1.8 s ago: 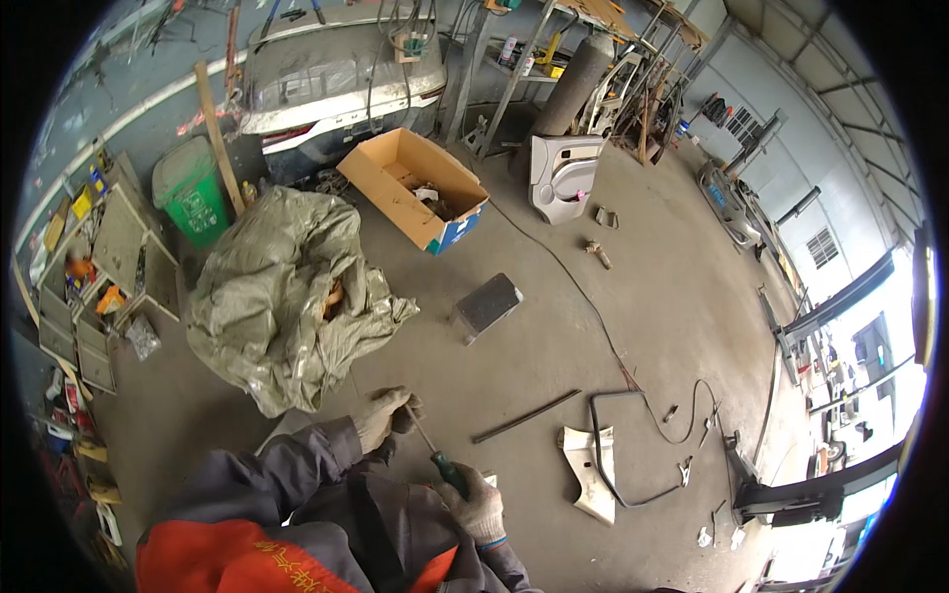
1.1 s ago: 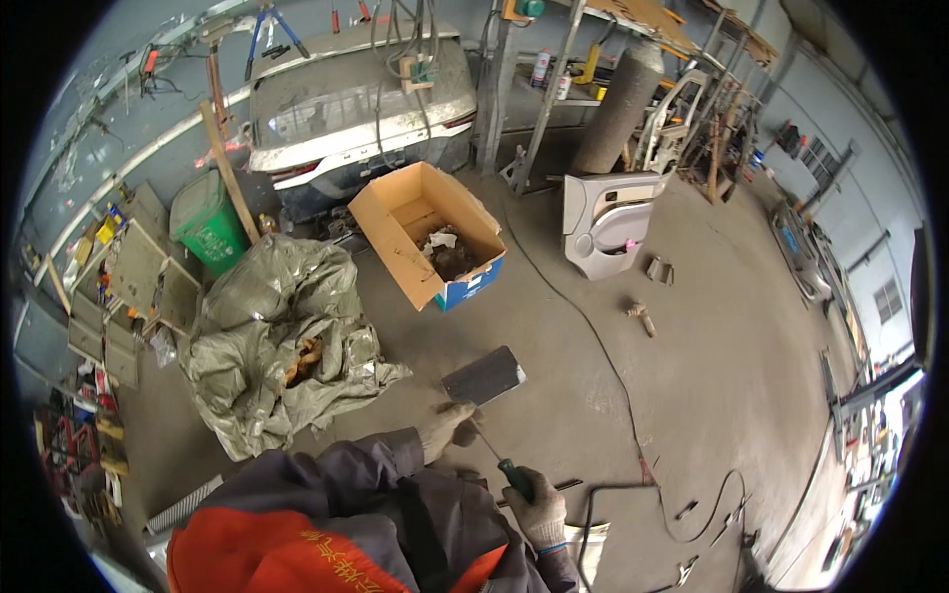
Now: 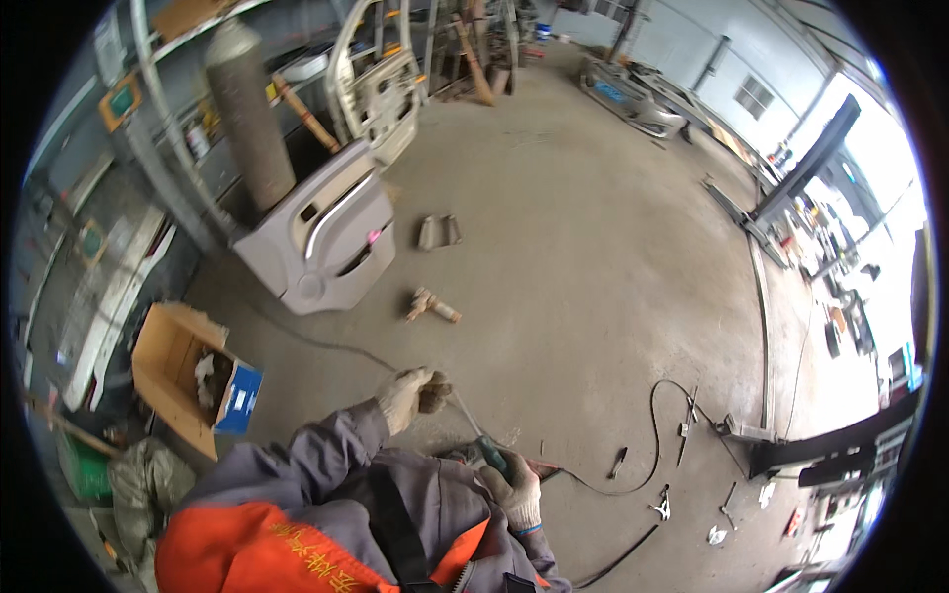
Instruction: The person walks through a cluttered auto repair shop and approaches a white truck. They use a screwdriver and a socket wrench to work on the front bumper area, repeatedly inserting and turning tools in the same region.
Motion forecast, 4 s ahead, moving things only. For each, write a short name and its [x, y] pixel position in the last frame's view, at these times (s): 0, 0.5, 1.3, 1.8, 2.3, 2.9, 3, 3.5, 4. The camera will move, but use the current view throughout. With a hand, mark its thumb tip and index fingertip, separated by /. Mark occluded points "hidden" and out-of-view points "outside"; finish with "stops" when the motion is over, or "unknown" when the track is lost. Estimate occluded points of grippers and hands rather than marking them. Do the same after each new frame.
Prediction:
green-handled screwdriver: [480, 437] [587, 382] [617, 515] [618, 589] outside hidden hidden hidden hidden
left hand: [421, 368]/[435, 378] [573, 325]/[576, 338] [653, 502]/[641, 508] [649, 567]/[637, 573] outside outside unknown
right hand: [481, 469]/[492, 451] [596, 408]/[602, 400] [613, 513]/[610, 527] outside outside unknown

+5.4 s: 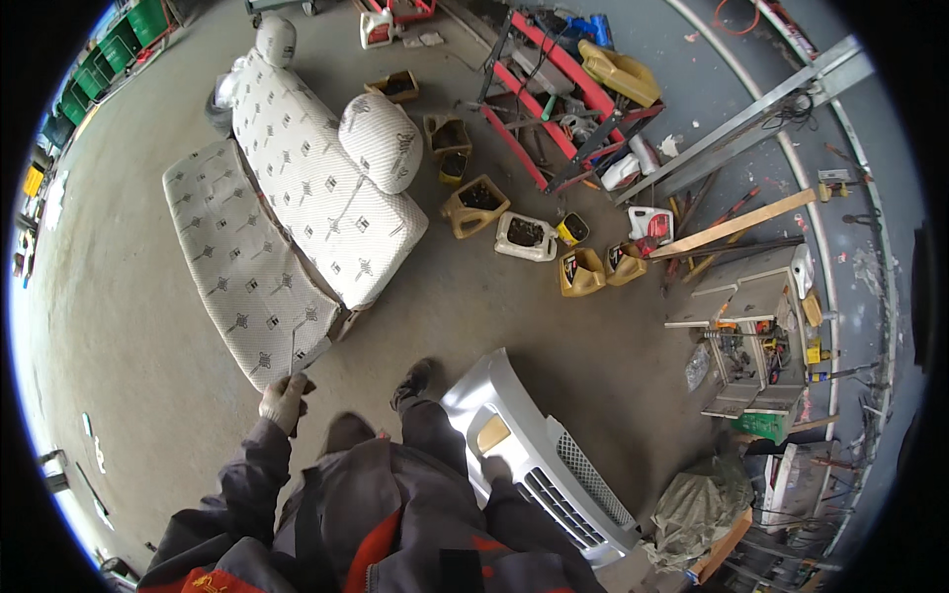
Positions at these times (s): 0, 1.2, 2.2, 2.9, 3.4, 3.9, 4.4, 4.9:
green-handled screwdriver: [291, 380] [365, 113] [355, 112] [359, 113] [356, 117] [329, 171] [358, 139] [383, 114]
left hand: [299, 372]/[308, 385] [361, 94]/[365, 111] [353, 95]/[357, 114] [356, 97]/[360, 115] [352, 103]/[356, 123] [304, 158]/[295, 162] [316, 122]/[323, 130] [368, 106]/[378, 117]
right hand: [478, 457]/[484, 467] [516, 215]/[519, 221] [507, 252]/[511, 260] [509, 248]/[515, 254] [502, 231]/[506, 238] [450, 184]/[450, 183] [453, 187]/[455, 188] [462, 119]/[457, 121]

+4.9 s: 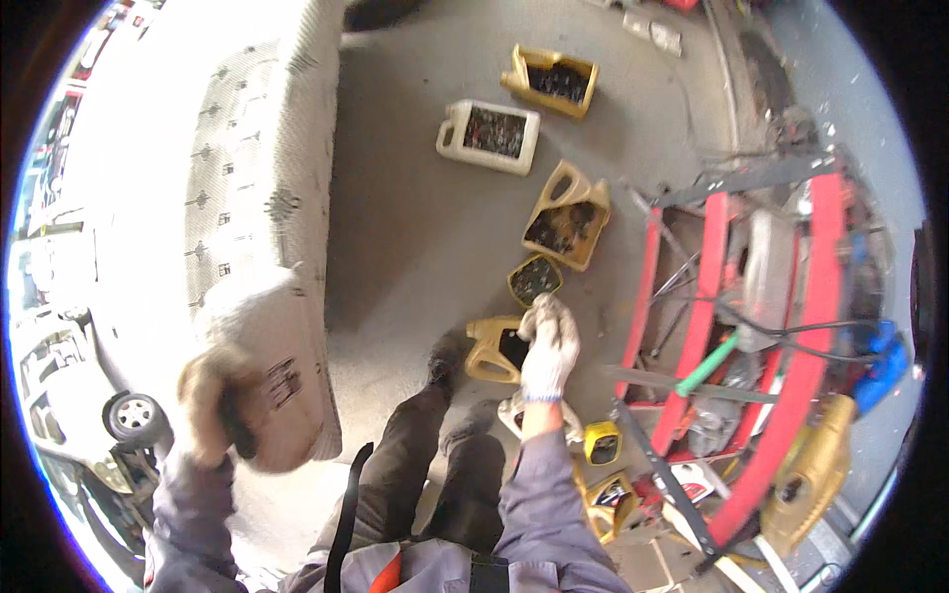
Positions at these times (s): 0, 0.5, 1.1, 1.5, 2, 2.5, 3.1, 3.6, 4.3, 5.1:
green-handled screwdriver: [230, 408] outside hidden outside [125, 561] [155, 566] outside outside outside outside
small metal fastener: [541, 304] hidden hidden [138, 588] [122, 558] hidden hidden hidden outside hidden
left hand: [211, 364]/[245, 372] outside unknown

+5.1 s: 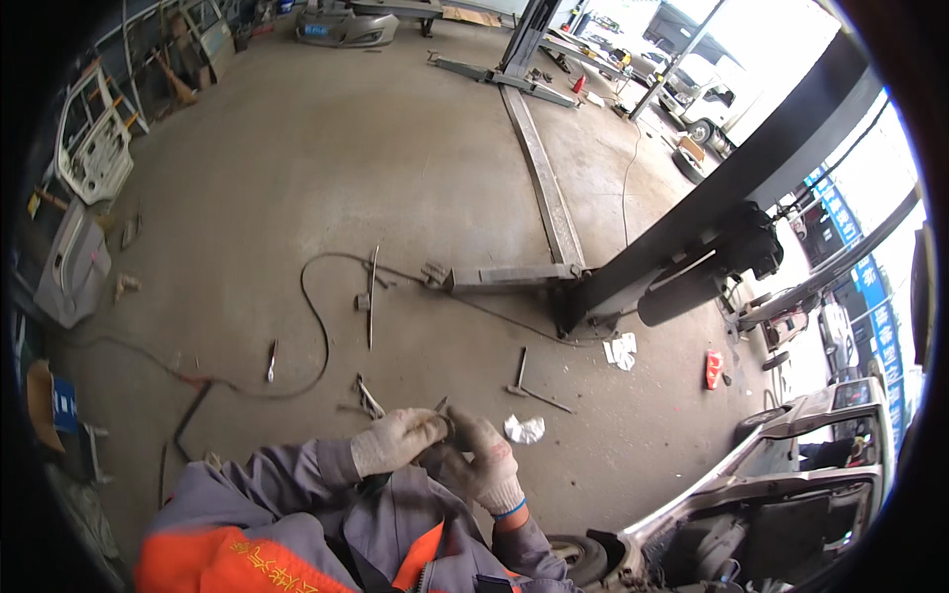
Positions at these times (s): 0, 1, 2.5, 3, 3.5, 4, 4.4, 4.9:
green-handled screwdriver: [432, 427] [506, 106] [625, 91] [649, 94] [670, 106] [680, 108] stops
left hand: [442, 428]/[444, 431] [510, 101]/[517, 103] [629, 92]/[629, 95] [640, 90]/[639, 92] [671, 98]/[671, 99] [673, 102]/[673, 103] [685, 110]/[685, 113] [683, 104]/[682, 105]
right hand: [443, 448]/[455, 410] [526, 108]/[527, 108] [627, 91]/[628, 93] [650, 93]/[649, 95] [671, 105]/[670, 107] [681, 107]/[679, 109] stops

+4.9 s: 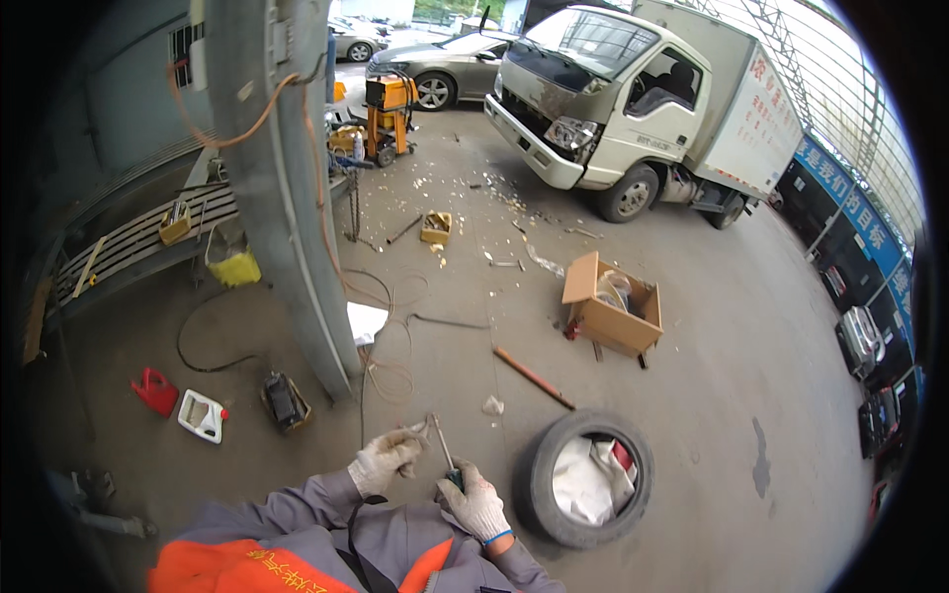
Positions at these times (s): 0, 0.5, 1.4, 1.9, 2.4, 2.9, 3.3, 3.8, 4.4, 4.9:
green-handled screwdriver: [452, 468] [464, 276] [488, 147] [529, 135] [556, 130] [584, 140] [599, 137] [592, 129] stops
thin metal screwdriver bit: hidden hidden hidden hidden hidden hidden hidden [619, 145] [604, 132] [603, 133]
left hand: [416, 447]/[425, 443] [461, 246]/[464, 251] [486, 135]/[488, 139] [538, 131]/[537, 136] [569, 133]/[567, 137] [593, 144]/[592, 148] [605, 137]/[604, 143] [599, 127]/[601, 133] stops
right hand: [441, 481]/[455, 461] [465, 282]/[464, 270] [555, 222]/[553, 228] [554, 207]/[552, 212] [564, 197]/[563, 202] [587, 190]/[584, 194] [616, 204]/[612, 209] [619, 145]/[618, 146] [607, 133]/[605, 134] [606, 134]/[605, 136]

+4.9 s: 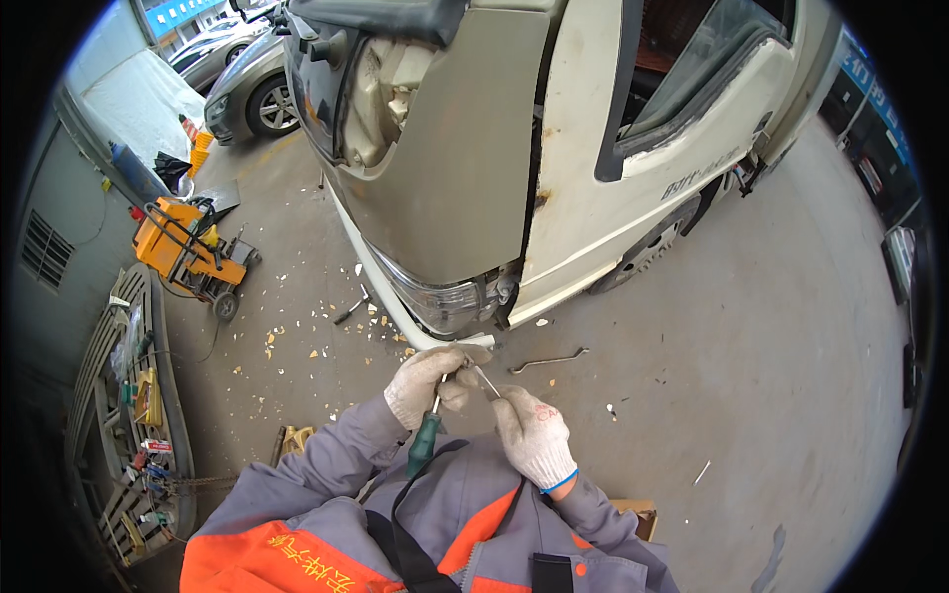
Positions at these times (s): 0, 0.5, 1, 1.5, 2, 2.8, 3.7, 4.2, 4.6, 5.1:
green-handled screwdriver: [433, 414] [433, 416] [436, 420] [431, 425] [428, 441] [433, 471] [424, 465] [427, 483] [428, 507] [454, 555]
thin metal screwdriver bit: [488, 382] [487, 387] [486, 390] [471, 390] [490, 415] hidden [512, 436] [505, 472] [500, 500] hidden
left hand: [456, 356]/[482, 356] [462, 360]/[484, 365] [468, 359]/[486, 374] [463, 367]/[469, 380] [476, 398]/[477, 404] [486, 426]/[488, 443] [495, 445]/[485, 445] [505, 485]/[501, 480] [513, 489]/[518, 484] [538, 521]/[528, 519]
right hand: [501, 405]/[501, 395] [498, 409]/[500, 397] [495, 413]/[493, 400] [486, 418]/[487, 395] [514, 437]/[506, 421] [514, 454]/[504, 435] [530, 454]/[523, 434] [498, 481]/[485, 448] [511, 497]/[503, 470] [525, 515]/[506, 494]

